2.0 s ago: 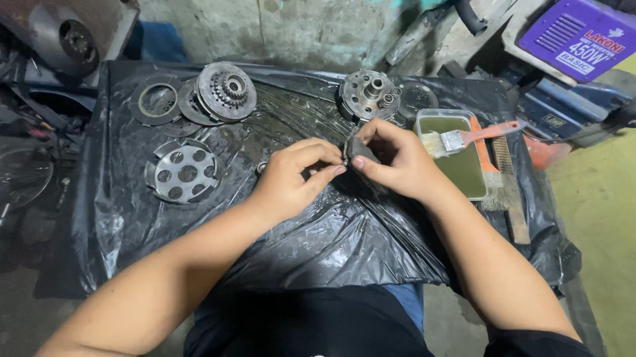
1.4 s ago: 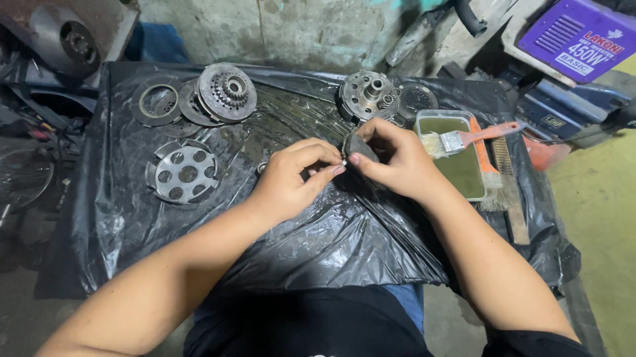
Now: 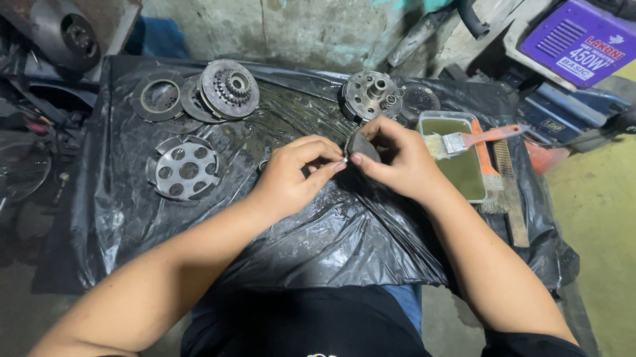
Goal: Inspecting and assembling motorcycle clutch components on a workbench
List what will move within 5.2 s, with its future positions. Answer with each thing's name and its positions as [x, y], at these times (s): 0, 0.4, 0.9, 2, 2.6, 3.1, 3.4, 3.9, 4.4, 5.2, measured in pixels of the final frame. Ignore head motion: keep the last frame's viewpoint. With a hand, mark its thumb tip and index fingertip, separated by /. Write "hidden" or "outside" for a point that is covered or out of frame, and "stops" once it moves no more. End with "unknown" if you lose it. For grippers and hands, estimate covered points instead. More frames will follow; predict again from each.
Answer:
small silver metal ring: [345, 160] [344, 159] [346, 158] [342, 157] [341, 153] [342, 151] [341, 150] [337, 146] stops
left hand: [341, 161]/[342, 162] [340, 161]/[341, 161] [342, 163]/[343, 162] [339, 159]/[340, 158] [337, 155]/[339, 152] [337, 153]/[339, 152] [336, 153]/[340, 151] [330, 150]/[332, 146] [324, 143]/[330, 140] [327, 146]/[335, 142]
right hand: [353, 158]/[363, 143] [354, 156]/[362, 140] [354, 151]/[360, 137] [350, 157]/[352, 130] [349, 152]/[350, 124] [350, 152]/[352, 123] [353, 151]/[355, 123] [348, 157]/[350, 127] [345, 165]/[349, 138] [348, 162]/[354, 136]

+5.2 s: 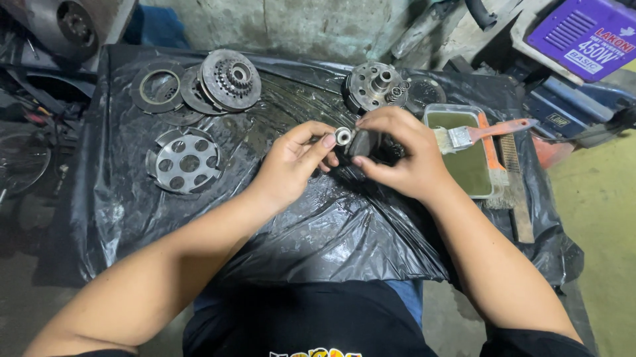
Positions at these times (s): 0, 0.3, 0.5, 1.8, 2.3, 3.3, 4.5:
small silver metal ring: [343, 136] [340, 139] [337, 142] [326, 172] [325, 172] [323, 169] [339, 148]
dark block-shaped scrub brush: [362, 144] [360, 149] [360, 147] [353, 169] [351, 167] [351, 166] [369, 138]
left hand: [331, 140]/[340, 136] [329, 138]/[338, 136] [325, 137]/[337, 141] [331, 136]/[326, 170] [332, 134]/[324, 172] [333, 134]/[328, 170] [343, 153]/[337, 151]
right hand: [353, 156]/[360, 129] [350, 161]/[356, 134] [350, 160]/[355, 132] [341, 184]/[344, 156] [341, 181]/[344, 153] [337, 179]/[344, 154] [370, 142]/[360, 123]

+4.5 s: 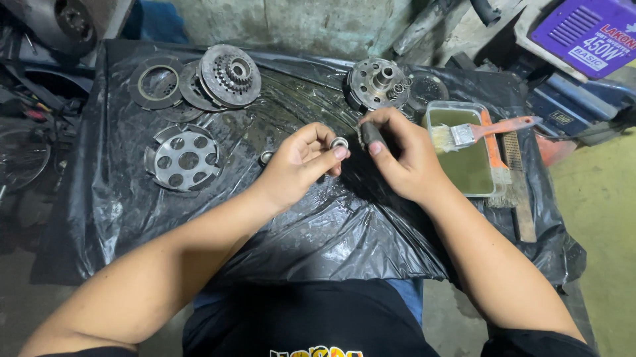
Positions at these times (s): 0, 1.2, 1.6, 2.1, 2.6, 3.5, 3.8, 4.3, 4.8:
small silver metal ring: [340, 146] [350, 149] [348, 148] [346, 142] [339, 142] [340, 158] [340, 160] [336, 156] [345, 166]
dark block-shaped scrub brush: [371, 136] [374, 134] [376, 143] [375, 144] [366, 153] [369, 154] [367, 157] [364, 158] [372, 137]
left hand: [344, 151]/[338, 149] [344, 148]/[343, 150] [339, 143]/[340, 144] [343, 147]/[346, 143] [333, 139]/[341, 143] [338, 146]/[345, 158] [339, 149]/[345, 160] [335, 143]/[342, 156] [345, 155]/[349, 168]
right hand: [372, 140]/[362, 120] [381, 133]/[365, 118] [355, 157]/[361, 119] [354, 157]/[364, 120] [349, 164]/[359, 136] [351, 166]/[358, 139] [349, 169]/[358, 143] [345, 170]/[354, 143] [357, 146]/[362, 116]

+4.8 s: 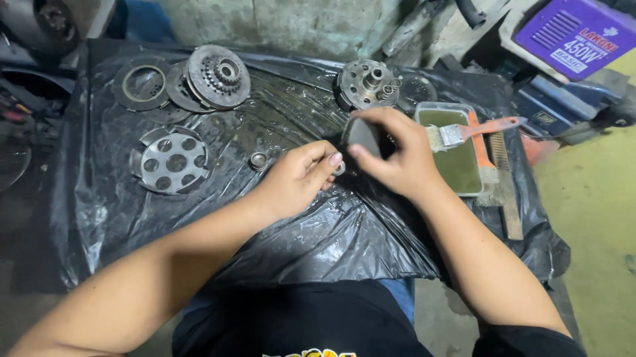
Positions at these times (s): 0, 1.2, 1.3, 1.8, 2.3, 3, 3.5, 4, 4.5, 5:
small silver metal ring: [338, 168] [332, 139] stops
left hand: [337, 156]/[342, 169] [330, 141]/[330, 117] [334, 143]/[333, 118] [333, 143]/[334, 123] stops
right hand: [349, 148]/[354, 118] [350, 153]/[360, 120] [353, 147]/[365, 116] [351, 152]/[362, 120] [355, 146]/[369, 113] [354, 146]/[368, 114] stops

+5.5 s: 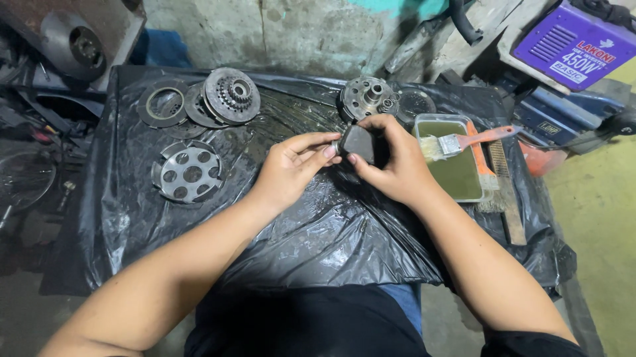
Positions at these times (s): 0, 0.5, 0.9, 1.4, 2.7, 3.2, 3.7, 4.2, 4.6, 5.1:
left hand: [336, 149]/[339, 134] [333, 147]/[339, 133] [334, 149]/[337, 132] [337, 156]/[335, 131] [325, 143]/[330, 140] [324, 144]/[331, 141] [323, 146]/[332, 147] stops
right hand: [352, 155]/[361, 126] [350, 160]/[359, 129] [353, 157]/[360, 127] [352, 158]/[360, 129] [351, 160]/[358, 130] [353, 160]/[361, 131] [350, 167]/[357, 135] [351, 165]/[356, 134] [352, 163]/[357, 132] [350, 168]/[353, 137]

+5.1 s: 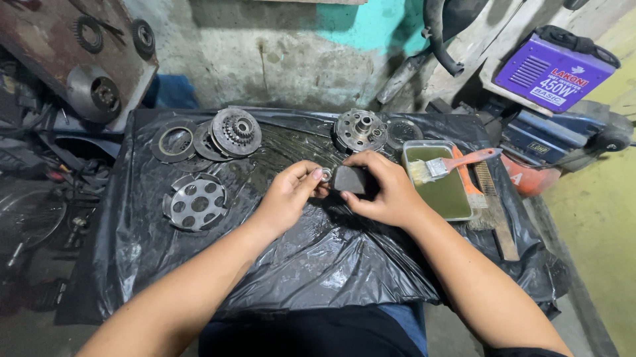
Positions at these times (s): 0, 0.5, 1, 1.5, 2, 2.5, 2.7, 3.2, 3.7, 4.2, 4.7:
left hand: [319, 172]/[327, 175] [321, 172]/[327, 181] [325, 175]/[330, 186] [325, 175]/[330, 187] [322, 172]/[328, 183] [324, 173]/[328, 185] [325, 173]/[329, 187] [322, 169]/[326, 188] [324, 176]/[329, 177] stops

